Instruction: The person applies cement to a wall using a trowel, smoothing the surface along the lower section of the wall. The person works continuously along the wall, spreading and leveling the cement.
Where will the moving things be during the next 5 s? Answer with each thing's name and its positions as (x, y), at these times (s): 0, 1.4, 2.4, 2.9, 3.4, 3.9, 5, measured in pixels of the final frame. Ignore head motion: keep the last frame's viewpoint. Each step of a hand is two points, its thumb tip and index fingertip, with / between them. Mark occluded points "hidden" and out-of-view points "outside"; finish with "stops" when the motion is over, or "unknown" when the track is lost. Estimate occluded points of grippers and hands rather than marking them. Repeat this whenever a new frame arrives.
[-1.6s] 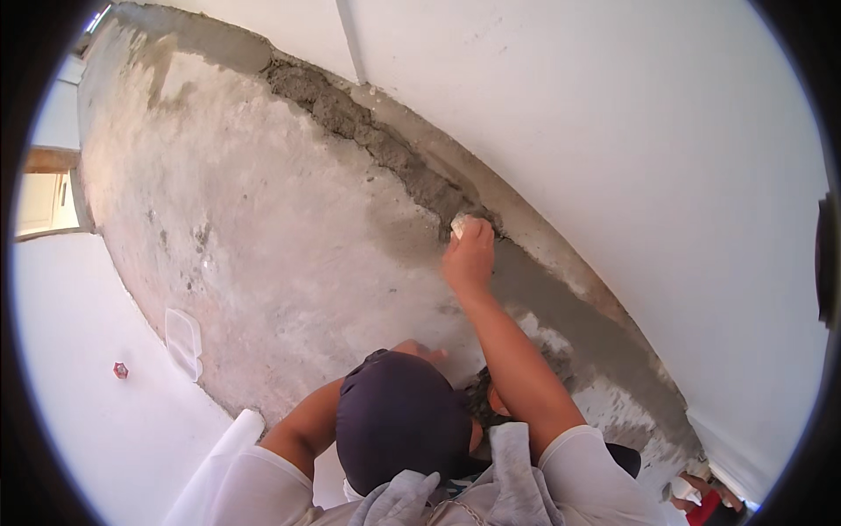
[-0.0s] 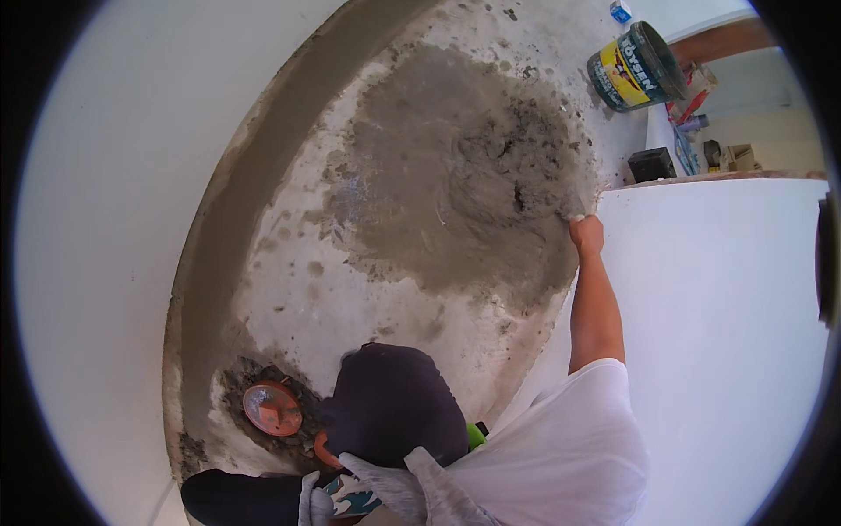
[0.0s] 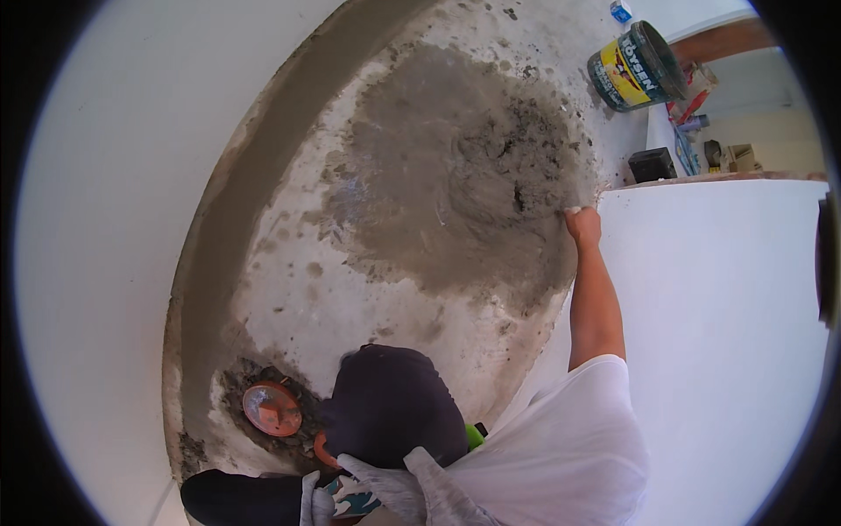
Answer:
pointed metal trowel with pale handle: (564, 205) (580, 177) (146, 442) (194, 450) (191, 451) (218, 299) (254, 225)
left hand: (291, 465)/(310, 470) (249, 467)/(267, 463) (255, 455)/(274, 454) (263, 467)/(283, 471) (271, 462)/(286, 464) (259, 470)/(279, 471) (268, 503)/(288, 496)
right hand: (566, 210)/(579, 215) (590, 175)/(603, 190) (145, 445)/(141, 430) (205, 450)/(201, 449) (204, 453)/(198, 448) (232, 316)/(240, 297) (265, 241)/(283, 231)

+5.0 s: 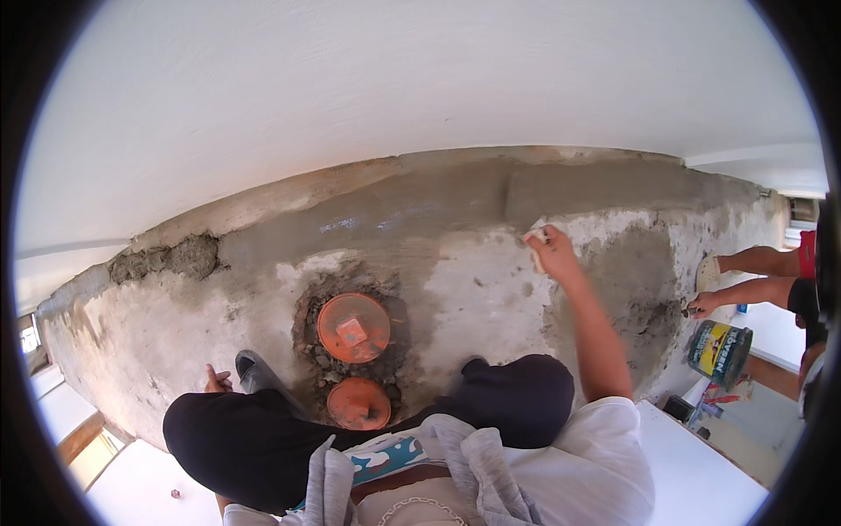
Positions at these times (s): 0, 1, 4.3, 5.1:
pointed metal trowel with pale handle: (524, 214) (420, 233) (236, 280) (235, 262)
left hand: (204, 364)/(226, 375) (158, 436)/(177, 426) unknown
right hand: (525, 236)/(533, 241) (439, 256)/(452, 247) (238, 301)/(247, 292) (242, 285)/(249, 278)

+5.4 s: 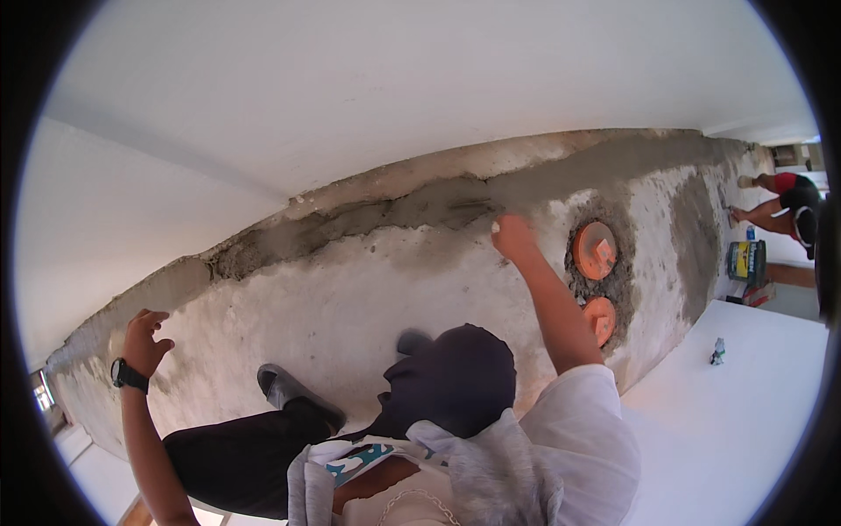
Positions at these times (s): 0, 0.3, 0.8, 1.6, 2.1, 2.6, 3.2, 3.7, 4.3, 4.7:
pointed metal trowel with pale handle: (482, 217) (451, 218) (441, 220) (489, 186) (476, 200) (410, 217) (412, 215) (422, 222) (374, 238) (341, 249)
left hand: (168, 349)/(163, 320) (177, 340)/(170, 311) (183, 330)/(177, 301) (179, 352)/(172, 327) (180, 344)/(173, 320) (187, 330)/(182, 306) (187, 327)/(182, 304) (208, 303)/(203, 286) (190, 304)/(186, 286) (163, 298)/(167, 286)
right hand: (500, 233)/(505, 225) (467, 236)/(476, 227) (448, 238)/(458, 230) (498, 205)/(505, 197) (489, 213)/(498, 203) (422, 234)/(431, 227) (433, 228)/(440, 219) (425, 246)/(433, 236) (387, 251)/(398, 241) (352, 260)/(365, 253)

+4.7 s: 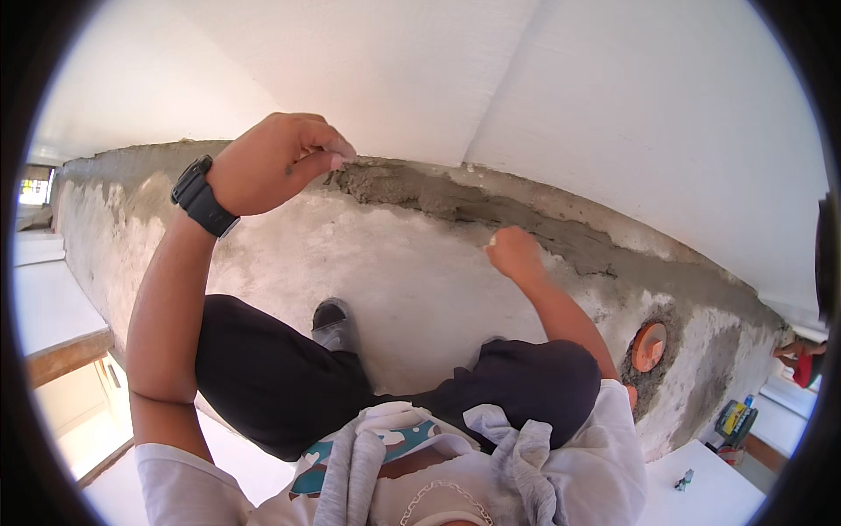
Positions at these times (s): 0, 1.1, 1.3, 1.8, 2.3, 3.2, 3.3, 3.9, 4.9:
pointed metal trowel with pale handle: (481, 234) (515, 221) (503, 225) (513, 239) (530, 240) (555, 252) (590, 269) (604, 270) (617, 278)
left hand: (330, 167)/(338, 157) (306, 190)/(302, 181) (318, 190)/(315, 180) (359, 186)/(357, 175) (377, 183)/(375, 173) (394, 187)/(391, 177) (393, 192)/(391, 180) (399, 197)/(399, 179) (384, 197)/(383, 175)
right hand: (488, 250)/(499, 250) (518, 245)/(530, 245) (512, 247)/(522, 245) (515, 259)/(524, 258) (534, 263)/(542, 261) (554, 274)/(560, 276) (586, 289)/(589, 296) (604, 283)/(607, 293) (617, 300)/(623, 308)

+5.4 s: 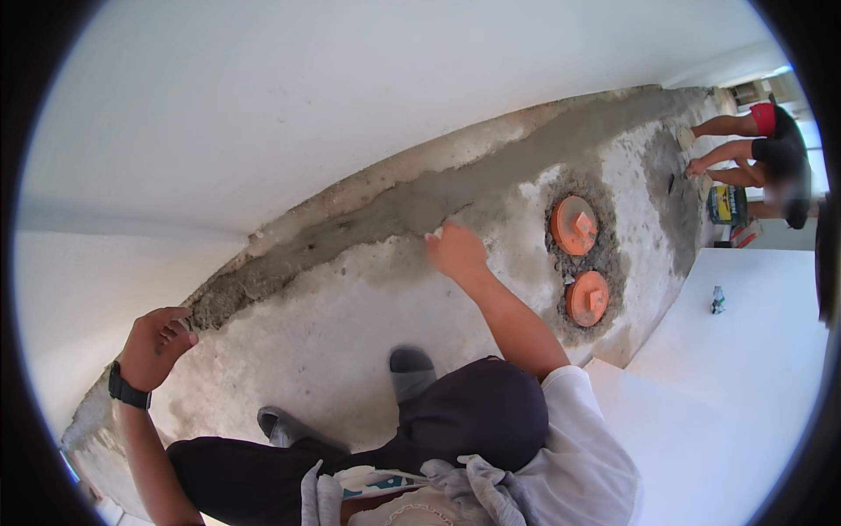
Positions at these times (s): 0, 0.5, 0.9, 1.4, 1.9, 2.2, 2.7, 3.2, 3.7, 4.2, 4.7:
pointed metal trowel with pale handle: (422, 217) (462, 211) (472, 196) (479, 213) (512, 174) (491, 183) (474, 187) (446, 182) (416, 194) (439, 192) (473, 181)
left hand: (192, 338)/(187, 315) (188, 345)/(183, 321) (190, 347)/(185, 323) (193, 343)/(188, 317) (183, 356)/(174, 331) (184, 355)/(175, 330) (178, 361)/(170, 336) (169, 372)/(160, 348) (167, 374)/(157, 348) (187, 374)/(178, 347) (289, 353)/(282, 323)
right hand: (429, 237)/(448, 238) (474, 233)/(491, 225) (488, 214)/(506, 215) (490, 235)/(509, 242) (520, 188)/(536, 191) (499, 193)/(508, 218) (479, 204)/(499, 214) (443, 212)/(461, 207) (428, 225)/(444, 215) (441, 207)/(461, 206) (481, 197)/(497, 199)

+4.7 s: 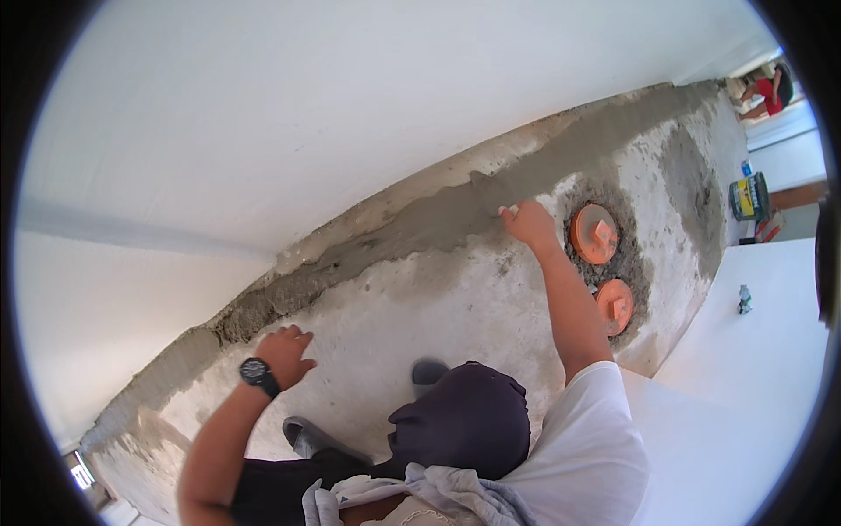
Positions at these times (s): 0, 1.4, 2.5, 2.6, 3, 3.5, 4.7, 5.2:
pointed metal trowel with pale handle: (490, 196) (466, 219) (494, 181) (518, 172) (458, 200) (414, 214) (436, 273) (438, 272)
left hand: (314, 365)/(308, 337) (358, 373)/(343, 317) (367, 375)/(348, 329) (366, 375)/(347, 331) (369, 378)/(351, 337) (369, 372)/(349, 331) (358, 365)/(343, 328) (362, 362)/(349, 328)
right hand: (498, 212)/(515, 213) (474, 236)/(492, 245) (499, 202)/(519, 205) (516, 193)/(533, 197) (460, 231)/(478, 227) (430, 240)/(439, 228) (426, 314)/(440, 312) (455, 301)/(472, 290)

